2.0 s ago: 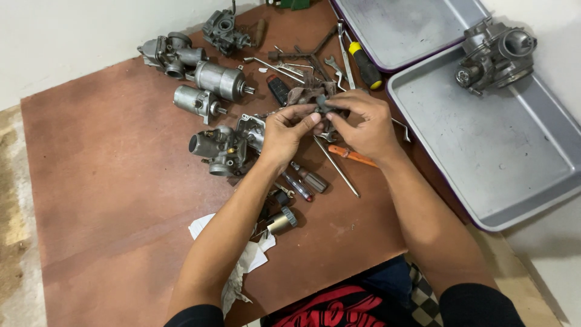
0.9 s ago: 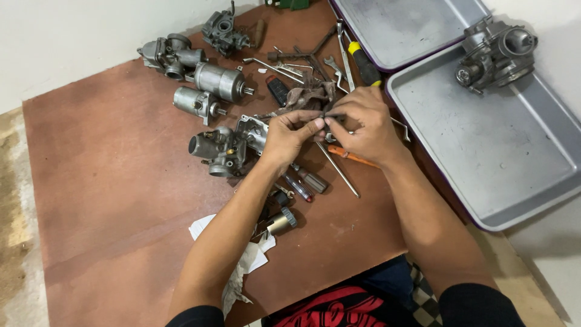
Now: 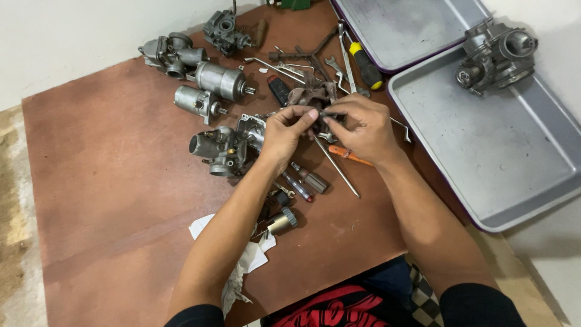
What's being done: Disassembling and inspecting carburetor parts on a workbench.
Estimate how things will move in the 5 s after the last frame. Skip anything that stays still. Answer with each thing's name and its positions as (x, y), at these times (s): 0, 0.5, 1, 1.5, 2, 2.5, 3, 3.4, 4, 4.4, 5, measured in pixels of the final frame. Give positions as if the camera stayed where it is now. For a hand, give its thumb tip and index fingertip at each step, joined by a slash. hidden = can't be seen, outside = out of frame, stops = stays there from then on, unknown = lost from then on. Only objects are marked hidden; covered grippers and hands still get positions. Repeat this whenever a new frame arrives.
small dark metal screw: (330, 115) (332, 115) (333, 118) (332, 118) (333, 119) (335, 120) (333, 123) (333, 123) (331, 126) stops
left hand: (315, 113)/(314, 111) (314, 114)/(315, 115) (316, 113)/(316, 118) (318, 116)/(316, 118) (317, 116)/(317, 121) (322, 120)/(320, 125) (315, 120)/(313, 135) (315, 124)/(313, 138) (316, 125)/(310, 143) (316, 128)/(309, 146) (314, 126)/(314, 147)
right hand: (328, 118)/(328, 112) (327, 118)/(329, 113) (326, 119)/(328, 117) (326, 122)/(325, 118) (325, 124)/(327, 118) (325, 122)/(329, 120) (326, 129)/(328, 124) (327, 130)/(327, 124) (324, 132)/(326, 126) stops

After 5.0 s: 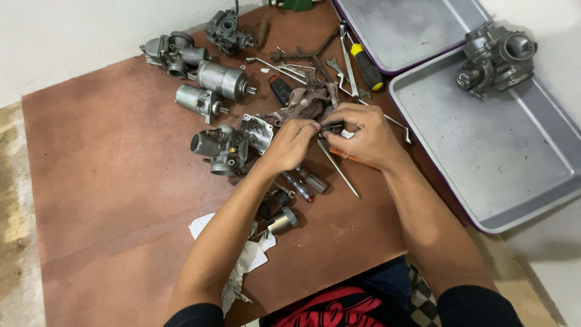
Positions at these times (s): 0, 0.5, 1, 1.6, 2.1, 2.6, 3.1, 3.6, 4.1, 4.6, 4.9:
left hand: (315, 125)/(314, 147) (311, 127)/(308, 149) (313, 126)/(311, 149) (313, 124)/(311, 148) (310, 124)/(309, 146) (317, 127)/(314, 147) (319, 126)/(310, 148) (318, 126)/(312, 150) (322, 132)/(313, 136) (320, 136)/(310, 130) (321, 131)/(311, 137)
right hand: (324, 135)/(325, 128) (321, 132)/(324, 125) (321, 133)/(333, 134) (325, 127)/(335, 133) (327, 128)/(325, 131) (328, 125)/(326, 125) (326, 134)/(332, 134) (326, 135)/(338, 135) (333, 132)/(334, 131) (330, 134)/(332, 131) (327, 135)/(337, 133)

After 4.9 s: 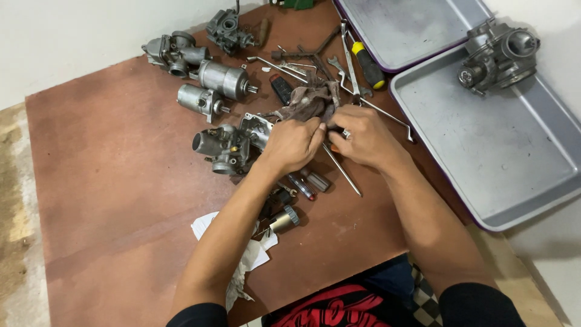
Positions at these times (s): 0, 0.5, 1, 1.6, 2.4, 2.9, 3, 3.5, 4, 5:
small dark metal screw: hidden (327, 129) (348, 103) (326, 126) (321, 120) (262, 176) (252, 185) (248, 183) (249, 178) hidden
short small coil spring: hidden hidden hidden hidden (236, 188) (236, 188) (236, 188) (236, 188) (236, 188) (264, 149)
left hand: (321, 130)/(311, 136) (316, 122)/(313, 141) (307, 114)/(307, 137) (309, 118)/(312, 138) (59, 89)/(159, 101) (54, 106)/(128, 108) (71, 101)/(133, 114) (111, 99)/(158, 116) (161, 111)/(183, 130) (194, 118)/(201, 131)
right hand: (328, 134)/(337, 132) (328, 131)/(335, 129) (346, 111)/(342, 100) (326, 132)/(323, 116) (320, 131)/(315, 118) (262, 182)/(254, 175) (256, 189)/(247, 184) (247, 188)/(239, 184) (250, 182)/(242, 179) (268, 161)/(264, 144)

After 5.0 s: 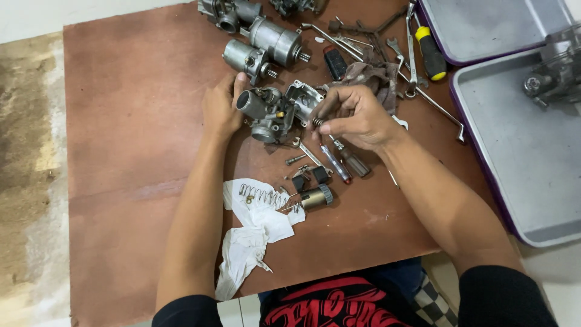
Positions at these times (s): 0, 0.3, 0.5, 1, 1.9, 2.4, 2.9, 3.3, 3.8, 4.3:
open grey carburetor body: (267, 114) (267, 114) (267, 114) (267, 114) (269, 114) (264, 114) (261, 114) (252, 120) (251, 127) (244, 118)
short small coil spring: (318, 121) (319, 119) (317, 122) (295, 139) (252, 172) stops
left hand: (243, 74)/(244, 90) (244, 74)/(245, 92) (244, 75)/(243, 94) (241, 72)/(241, 90) (237, 70)/(241, 88) (229, 70)/(238, 90) (218, 67)/(231, 88) (205, 68)/(226, 87) (204, 67)/(224, 88) (198, 65)/(220, 84)
right hand: (321, 134)/(320, 116) (316, 130)/(313, 111) (317, 132)/(314, 117) (295, 164)/(284, 160) (297, 136)/(294, 102) (289, 137)/(287, 105) (280, 138)/(281, 102) (269, 141)/(263, 103) (254, 148)/(241, 104) (235, 137)/(234, 83)

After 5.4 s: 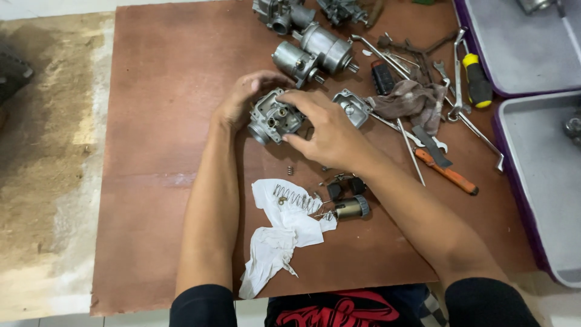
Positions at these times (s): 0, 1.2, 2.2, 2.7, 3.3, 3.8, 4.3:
small dark metal screw: hidden (289, 101) hidden hidden (289, 176) (291, 183) (323, 147)
white tissue piece: (291, 210) (291, 210) (291, 210) (280, 214) (278, 202) (267, 191) (268, 188)
right hand: (288, 139)/(280, 98) (290, 108)/(280, 95) (290, 204)/(295, 204) (281, 209)/(286, 205) (284, 187)/(275, 180) (283, 188)/(276, 185) (319, 151)/(312, 146)

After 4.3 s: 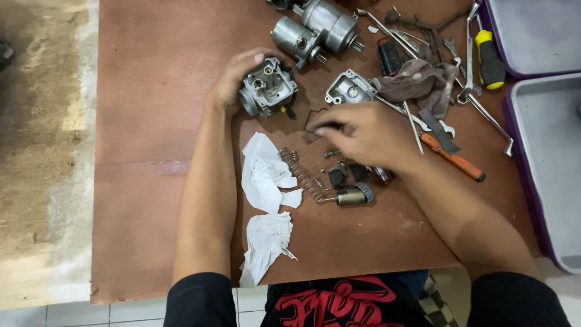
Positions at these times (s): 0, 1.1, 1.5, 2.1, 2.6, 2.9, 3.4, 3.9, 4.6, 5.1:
open grey carburetor body: (268, 87) (265, 79) (264, 79) (261, 79) (261, 79) (262, 79) (260, 75) (266, 70) (255, 68) (241, 63)
small dark metal screw: (327, 127) hidden hidden (420, 142) (426, 133) (430, 127) (431, 129) (425, 130) stops
dark sandpaper strip: (438, 131) (434, 114) (402, 114) (405, 130) (406, 136) stops
left hand: (264, 59)/(281, 54) (256, 51)/(275, 47) (255, 50)/(273, 46) (252, 51)/(271, 46) (253, 52)/(270, 45) (253, 51)/(272, 45) (247, 46)/(265, 44) (267, 54)/(270, 40) (242, 40)/(253, 34) (217, 46)/(231, 35)
right hand: (322, 132)/(315, 127) (434, 118)/(436, 104) (406, 133)/(404, 125) (416, 154)/(409, 140) (408, 141)/(400, 133) (430, 133)/(416, 117) (421, 134)/(416, 118) (421, 133)/(415, 122) (418, 136)/(414, 125) (417, 137)/(413, 125)

